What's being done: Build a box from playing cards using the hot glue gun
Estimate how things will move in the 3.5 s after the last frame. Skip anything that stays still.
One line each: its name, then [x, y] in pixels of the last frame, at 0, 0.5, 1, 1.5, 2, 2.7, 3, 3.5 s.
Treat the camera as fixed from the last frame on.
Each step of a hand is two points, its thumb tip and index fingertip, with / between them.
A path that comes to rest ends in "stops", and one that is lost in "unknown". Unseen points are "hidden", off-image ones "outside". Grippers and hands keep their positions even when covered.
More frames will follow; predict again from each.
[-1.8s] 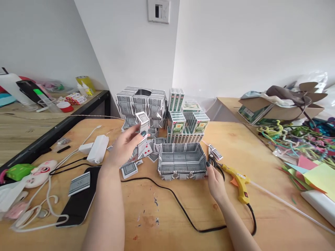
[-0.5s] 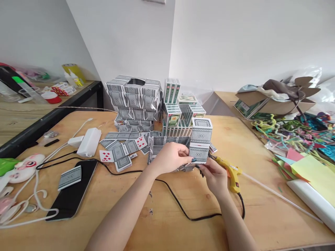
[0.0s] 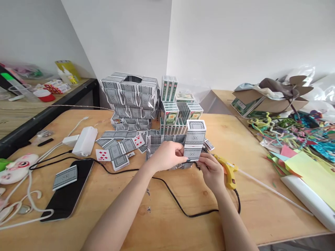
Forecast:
folded playing-card strip: [195, 142] [190, 142] [191, 140] [192, 142] [192, 142] [199, 140] [205, 140] [204, 141]
left hand: [187, 160]/[187, 160] [186, 159]/[184, 160] [186, 156]/[186, 159] [188, 158]/[186, 160] [189, 157]/[182, 160] [192, 156]/[187, 160] stops

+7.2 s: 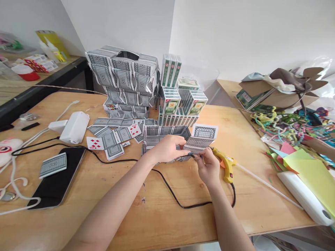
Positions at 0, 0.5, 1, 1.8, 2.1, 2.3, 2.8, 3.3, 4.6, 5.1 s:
open playing-card box: [167, 137] [167, 137] [167, 137] [167, 137] [167, 137] [169, 140] [168, 145] [175, 146] [174, 147] [174, 142]
folded playing-card strip: [202, 139] [201, 140] [200, 139] [186, 135] [183, 140] [184, 139] [183, 139] [171, 125] [160, 135] [160, 140]
right hand: [196, 155]/[194, 155] [197, 155]/[195, 156] [196, 154]/[194, 155] [194, 155]/[196, 145] [193, 154]/[195, 145] [194, 154]/[193, 147] [189, 160]/[193, 152] [193, 158]/[200, 143] [197, 153]/[204, 146] [185, 156]/[196, 143]

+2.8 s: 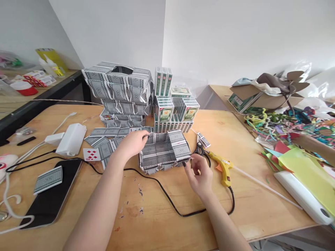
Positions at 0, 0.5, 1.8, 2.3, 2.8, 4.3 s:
open playing-card box: [164, 152] [170, 153] [170, 154] [171, 148] [174, 146] [174, 146]
folded playing-card strip: [179, 145] [166, 133] [156, 143] [157, 147] [156, 146] [157, 144]
left hand: [147, 139]/[149, 137] [152, 164]/[151, 170] [138, 142]/[149, 143] [143, 152]/[147, 153] [146, 158]/[147, 155] [152, 161]/[154, 158]
right hand: [185, 166]/[189, 157] [189, 164]/[195, 148] [193, 159]/[199, 151] [182, 162]/[191, 148] [162, 158]/[160, 151] [162, 162]/[163, 162]

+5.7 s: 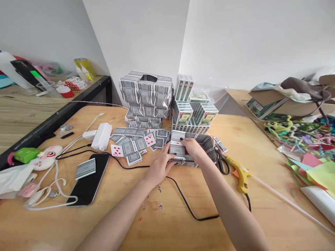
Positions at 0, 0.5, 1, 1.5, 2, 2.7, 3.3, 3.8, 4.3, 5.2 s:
yellow hot glue gun: [241, 173] [241, 173] [241, 173] [241, 173] [241, 173] [241, 173] [241, 173] [240, 171] [225, 171] [191, 169]
left hand: [173, 163]/[175, 158] [176, 157]/[174, 145] [179, 154]/[175, 132] [176, 154]/[175, 136] [177, 155]/[177, 138] [176, 153]/[180, 151] [174, 154]/[180, 153] [172, 152]/[180, 149] [172, 150]/[173, 137] [172, 143]/[172, 137]
right hand: [179, 140]/[178, 144] [177, 138]/[175, 137] [179, 133]/[176, 135] [178, 133]/[176, 136] [176, 138]/[174, 139] [182, 157]/[184, 154] [187, 158]/[188, 152] [233, 172]/[249, 177] unknown

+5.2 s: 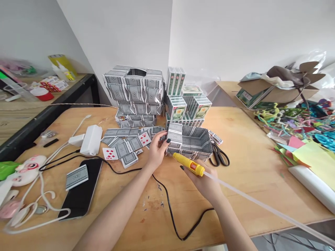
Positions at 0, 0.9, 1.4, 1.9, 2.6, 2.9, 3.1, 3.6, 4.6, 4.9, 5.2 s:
yellow hot glue gun: [189, 165] [184, 165] [186, 165] [187, 160] [188, 162] [187, 163] [187, 161] [185, 167] [183, 164] stops
right hand: [187, 168]/[187, 168] [180, 168]/[190, 174] [181, 168]/[191, 173] [184, 166]/[187, 164] [189, 178]/[184, 165] [187, 179]/[184, 164] [187, 177]/[183, 168] [182, 171]/[183, 172] [179, 166]/[186, 171] stops

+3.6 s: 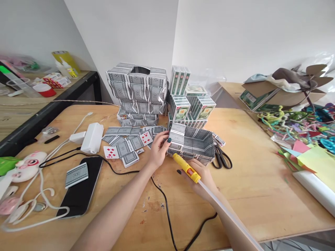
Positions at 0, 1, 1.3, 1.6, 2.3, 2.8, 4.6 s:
right hand: [183, 173]/[185, 173] [180, 168]/[188, 172] [180, 168]/[189, 173] [182, 168]/[190, 173] [185, 169]/[194, 175] [187, 170]/[196, 177] unknown

